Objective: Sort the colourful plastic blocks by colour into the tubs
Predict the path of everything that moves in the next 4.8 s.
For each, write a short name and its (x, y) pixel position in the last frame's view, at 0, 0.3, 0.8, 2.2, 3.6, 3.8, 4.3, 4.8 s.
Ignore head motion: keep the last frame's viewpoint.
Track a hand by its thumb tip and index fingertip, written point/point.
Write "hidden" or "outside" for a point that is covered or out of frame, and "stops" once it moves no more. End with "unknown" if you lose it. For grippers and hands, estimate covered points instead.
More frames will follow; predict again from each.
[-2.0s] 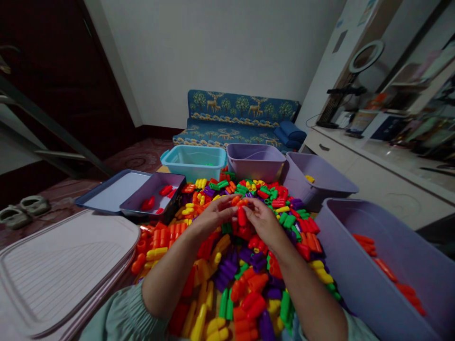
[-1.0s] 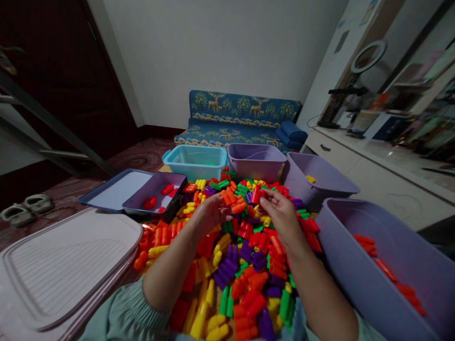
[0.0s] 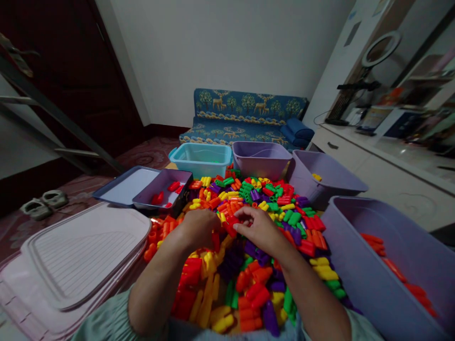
bunch of red plastic blocks: (232, 225) (232, 212) (226, 204) hidden hidden hidden hidden hidden
bunch of orange plastic blocks: hidden hidden hidden hidden (243, 203) (244, 205) (246, 210) (253, 198)
left hand: (211, 245)/(217, 237) (226, 209)/(220, 210) (232, 203)/(229, 201) (225, 214)/(236, 209) (241, 203)/(238, 195) (242, 206)/(241, 196) (244, 210)/(244, 199) (265, 205)/(262, 184)
right hand: (235, 227)/(233, 221) (236, 214)/(237, 207) (237, 212)/(238, 199) (247, 208)/(245, 201) (249, 201)/(250, 197) (249, 201)/(249, 199) (247, 202)/(246, 200) (251, 203)/(253, 194)

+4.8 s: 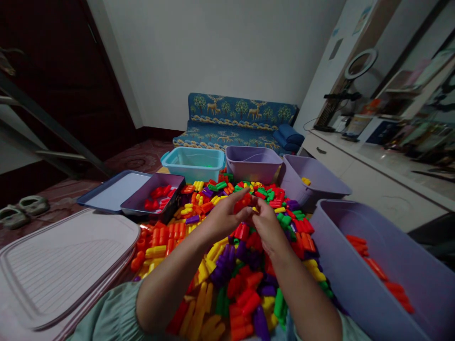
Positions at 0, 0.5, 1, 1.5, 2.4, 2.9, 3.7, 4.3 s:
bunch of orange plastic blocks: (244, 202) (296, 198) hidden hidden hidden hidden hidden hidden
bunch of yellow plastic blocks: hidden hidden hidden hidden (246, 213) (230, 210) (249, 202) hidden
left hand: (255, 209)/(253, 189) (301, 193)/(309, 186) (345, 179)/(351, 186) (223, 199)/(226, 197) (211, 219)/(218, 210) (230, 211)/(230, 202) (240, 206)/(241, 198) (253, 190)/(255, 184)
right hand: (242, 207)/(244, 198) (307, 198)/(314, 190) (430, 211)/(382, 202) (251, 212)/(246, 201) (248, 215)/(245, 210) (232, 213)/(234, 206) (245, 205)/(248, 202) (281, 183)/(280, 182)

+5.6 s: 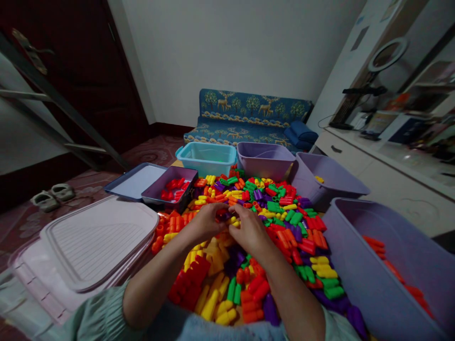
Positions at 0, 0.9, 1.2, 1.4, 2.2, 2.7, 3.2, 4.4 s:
bunch of yellow plastic blocks: (235, 223) (254, 204) (257, 202) (268, 201) (257, 200) (255, 195) hidden (324, 180)
left hand: (226, 223)/(234, 213) (257, 218)/(257, 211) (246, 205)/(248, 204) (248, 217)/(264, 211) (251, 202)/(252, 203) (255, 196)/(256, 195) (299, 151)/(299, 153) (230, 207)/(231, 200)
right hand: (234, 224)/(228, 212) (253, 208)/(253, 204) (258, 206)/(258, 204) (269, 202)/(267, 200) (264, 198)/(262, 200) (252, 201)/(257, 194) (313, 160)/(309, 164) (248, 203)/(248, 201)

